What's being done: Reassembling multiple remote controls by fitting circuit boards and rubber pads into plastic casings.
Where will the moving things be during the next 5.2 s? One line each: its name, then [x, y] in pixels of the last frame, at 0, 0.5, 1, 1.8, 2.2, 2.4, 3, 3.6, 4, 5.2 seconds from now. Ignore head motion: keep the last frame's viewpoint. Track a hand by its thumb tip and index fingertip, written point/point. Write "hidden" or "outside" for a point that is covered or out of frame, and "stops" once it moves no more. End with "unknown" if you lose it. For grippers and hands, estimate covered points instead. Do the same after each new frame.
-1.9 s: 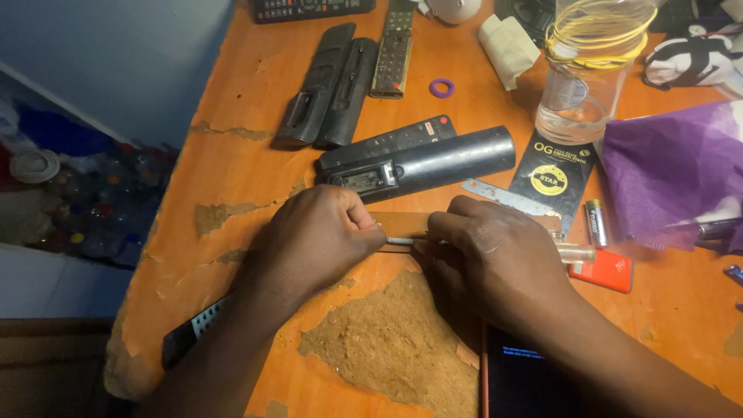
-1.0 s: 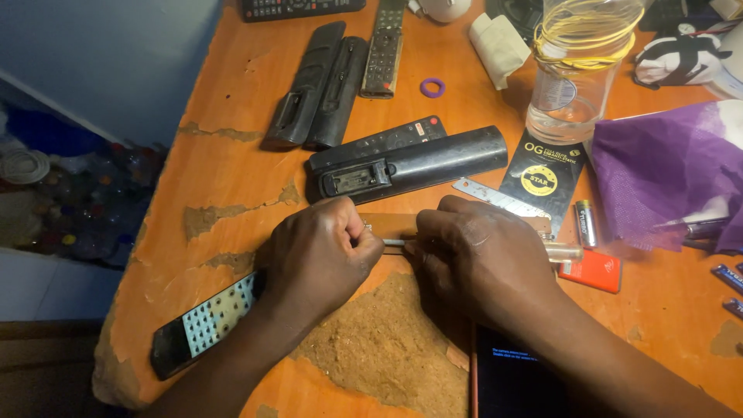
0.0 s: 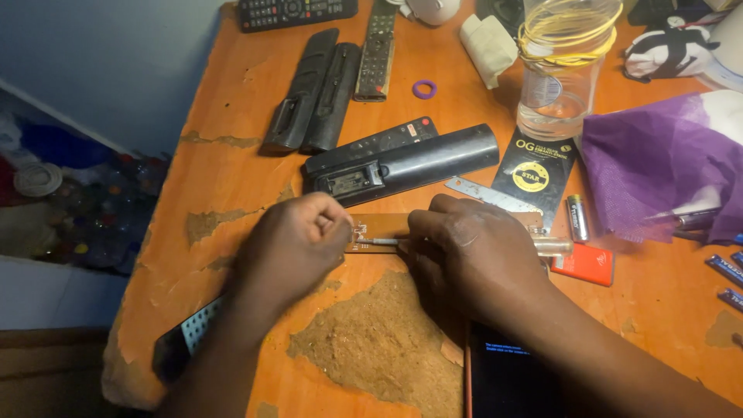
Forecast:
clear-handled screwdriver: [464, 244] [469, 245] [468, 245] [468, 245] [466, 245] [468, 240] [533, 181] [526, 202] [531, 195] [574, 234]
green and brown circuit board: [441, 232] [443, 233] [442, 234] [441, 233] [440, 231] [441, 230] [442, 230] [437, 231] [438, 229] [488, 119]
long black remote back casing: [406, 164] [406, 164] [406, 164] [406, 164] [406, 164] [406, 164] [406, 164] [406, 164] [406, 164] [412, 142]
black remote front casing with button holes: [209, 325] [209, 325] [209, 325] [209, 325] [209, 325] [209, 325] [262, 300] [250, 307] [241, 280] [270, 307]
pale green rubber keypad: [207, 322] [207, 322] [207, 322] [207, 322] [207, 322] [207, 322] [279, 290] [253, 307] [243, 283] [245, 305]
left hand: [351, 227]/[344, 246] [357, 234]/[352, 247] [362, 239]/[349, 255] [353, 239]/[340, 258] [354, 239]/[343, 256] [357, 236]/[344, 254] [299, 270]/[290, 237] [256, 329]/[240, 286] [256, 305]/[260, 254] [361, 186]/[366, 139]
right hand: [403, 247]/[426, 248] [405, 249]/[427, 250] [401, 248]/[428, 250] [400, 248]/[431, 250] [402, 249]/[429, 252] [410, 250]/[431, 253] [526, 180]/[498, 178] [455, 247]/[449, 225] [452, 234]/[446, 207] [530, 148]/[517, 153]

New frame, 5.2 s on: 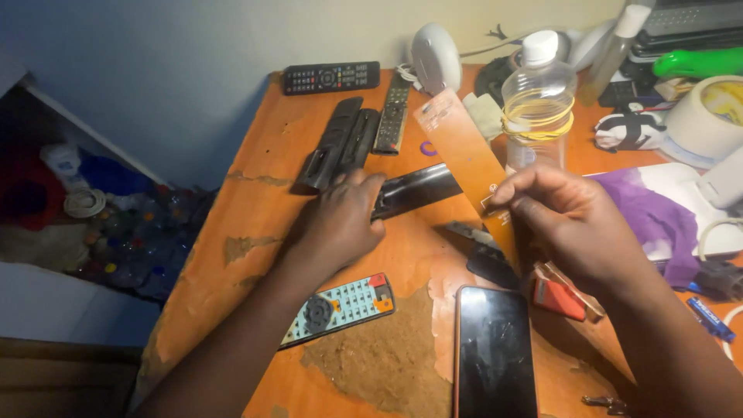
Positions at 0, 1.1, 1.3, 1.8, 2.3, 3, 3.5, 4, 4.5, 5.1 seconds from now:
clear-handled screwdriver: [546, 269] [499, 236] stops
green and brown circuit board: [478, 174] [522, 210] [516, 208] [517, 197] [506, 200] [489, 202] [486, 197] [488, 198] [487, 195] [448, 191]
long black remote back casing: [418, 189] [400, 187] [460, 210] [385, 175] [379, 180] [393, 190] [402, 188] [410, 192] [422, 192] [420, 189]
left hand: [374, 223]/[380, 185] [410, 244]/[418, 240] [430, 297]/[430, 258] [401, 222]/[421, 219] [407, 239]/[423, 226] [412, 241]/[437, 232] [416, 247]/[442, 228] [421, 250]/[442, 235] [418, 248]/[441, 237] [416, 238]/[461, 253]
right hand: [510, 198]/[500, 202] [531, 195]/[523, 186] [522, 204]/[498, 190] [492, 223]/[491, 165] [454, 266]/[452, 226] [441, 276]/[453, 190] [442, 275]/[454, 189] [448, 267]/[457, 191] [445, 261]/[458, 192] [454, 247]/[456, 238]

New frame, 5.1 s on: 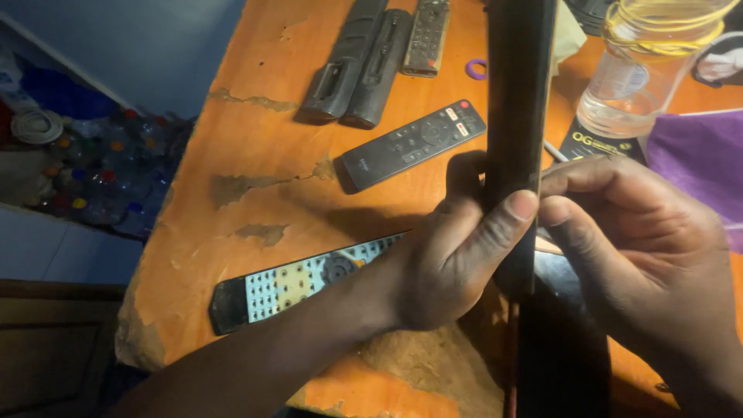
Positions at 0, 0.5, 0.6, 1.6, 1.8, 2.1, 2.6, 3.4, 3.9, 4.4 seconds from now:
green and brown circuit board: [543, 128] hidden hidden hidden hidden hidden hidden [449, 156] [492, 217] [502, 229]
long black remote back casing: [514, 122] [447, 96] [441, 88] [485, 85] [492, 84] [481, 87] [472, 90] [430, 151] [483, 220] [494, 230]
left hand: [522, 198]/[560, 219] [485, 162]/[425, 146] [479, 161]/[416, 146] [480, 199]/[443, 138] [486, 201]/[436, 154] [480, 192]/[431, 153] [488, 189]/[445, 112] [481, 164]/[442, 135] [508, 168]/[530, 267] [522, 207]/[526, 241]
right hand: [545, 208]/[547, 197] [523, 252]/[503, 191] [515, 259]/[498, 201] [499, 271]/[477, 261] [503, 278]/[486, 270] [499, 279]/[487, 270] [493, 281]/[469, 251] [460, 294]/[454, 239] [576, 155]/[550, 128] [575, 164]/[550, 177]

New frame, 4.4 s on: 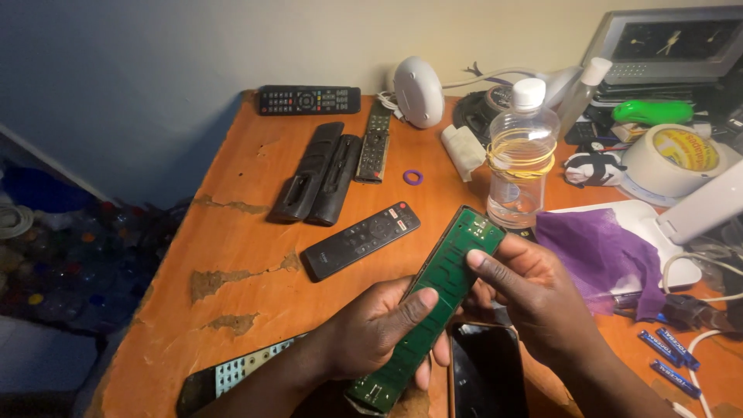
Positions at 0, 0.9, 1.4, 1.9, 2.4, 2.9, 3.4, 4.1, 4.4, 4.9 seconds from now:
green and brown circuit board: [427, 309] [300, 188] [318, 200] [338, 327] [347, 329] [357, 330] [365, 332] [344, 318] [345, 323] [345, 316]
long black remote back casing: [421, 310] [306, 302] [305, 312] [340, 344] [363, 305] [387, 262] [381, 271] [354, 242] [362, 242] [364, 242]
black remote front casing with button holes: [279, 362] [292, 360] [375, 333] [399, 277] [395, 281] [403, 271] [458, 274] [407, 321] [392, 332] [391, 335]
pale green rubber keypad: [273, 358] [290, 362] [343, 315] [402, 265] [396, 264] [385, 262] [384, 246] [346, 226] [359, 225] [364, 224]
left hand: [433, 293]/[448, 317] [312, 187]/[328, 197] [330, 200]/[342, 216] [395, 232]/[406, 274] [410, 292]/[425, 279] [388, 222]/[404, 258] [374, 224]/[404, 215] [358, 211]/[381, 235] [371, 227]/[385, 233] [381, 228]/[382, 228]
right hand: [472, 257]/[460, 265] [364, 365]/[318, 337] [462, 308]/[445, 304] [473, 209]/[474, 179] [459, 211]/[468, 203] [476, 206]/[479, 181] [519, 201]/[512, 174] [461, 234]/[455, 226] [439, 253]/[436, 242] [391, 307]/[413, 227]

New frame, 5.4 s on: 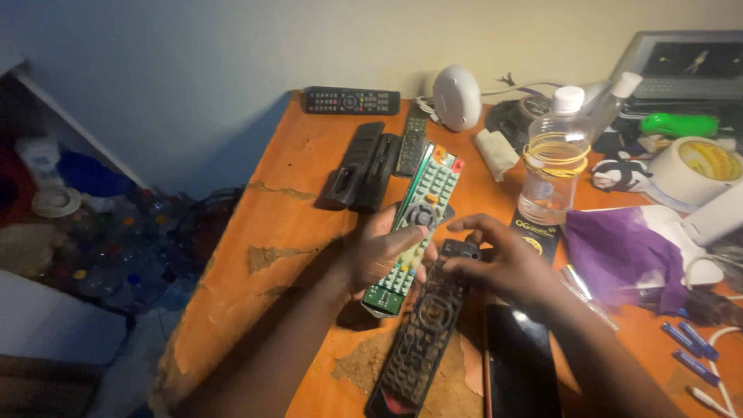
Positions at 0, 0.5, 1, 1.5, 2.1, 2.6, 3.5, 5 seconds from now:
green and brown circuit board: [385, 298] [451, 248] [450, 247] [454, 244] [410, 211] [407, 212] hidden hidden
long black remote back casing: [406, 235] [440, 273] [441, 269] [442, 272] [419, 237] [411, 224] [416, 220] [469, 279]
black remote front casing with button holes: [424, 331] [455, 275] [459, 274] [457, 283] [435, 238] [439, 221] [432, 221] [486, 281]
pale green rubber keypad: [421, 221] [463, 256] [466, 254] [465, 263] [431, 223] [417, 210] [428, 210] [490, 270]
left hand: [431, 229]/[431, 224] [443, 221]/[484, 257] [465, 271]/[484, 259] [448, 234]/[487, 240] [407, 216]/[434, 207] [405, 203]/[427, 193] [409, 209]/[447, 203] [495, 312]/[493, 247]
right hand: [446, 268]/[453, 231] [518, 209]/[514, 193] [506, 213]/[507, 191] [489, 226]/[500, 199] [424, 292]/[447, 210] [445, 282]/[449, 211] [435, 286]/[439, 216] [479, 234]/[491, 214]

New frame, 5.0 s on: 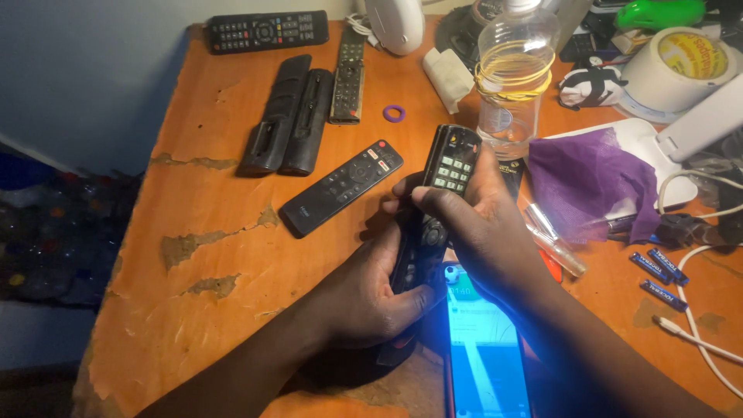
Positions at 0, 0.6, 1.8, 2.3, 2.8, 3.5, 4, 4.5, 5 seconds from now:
long black remote back casing: [412, 244] [438, 210] [423, 210] [415, 208] [416, 210] [414, 204] [426, 210] [411, 211] [404, 214]
black remote front casing with button holes: [432, 244] [438, 213] [423, 210] [413, 208] [414, 210] [400, 196] [399, 197] [399, 206] [395, 208]
pale green rubber keypad: [437, 230] [440, 211] [425, 208] [415, 206] [417, 206] [402, 192] [425, 188] [402, 200] [398, 203]
left hand: [443, 282]/[441, 199] [438, 279]/[443, 220] [426, 263]/[422, 221] [419, 258]/[422, 222] [424, 269]/[421, 220] [409, 262]/[406, 182] [405, 263]/[405, 184] [403, 242]/[418, 168] [400, 245]/[393, 167]
right hand: [418, 189]/[434, 160] [477, 132]/[493, 140] [510, 128]/[468, 147] [468, 156]/[475, 204] [428, 194]/[445, 221] [462, 159]/[434, 130] [445, 191]/[428, 157] [448, 183]/[440, 158] [445, 193]/[432, 166]

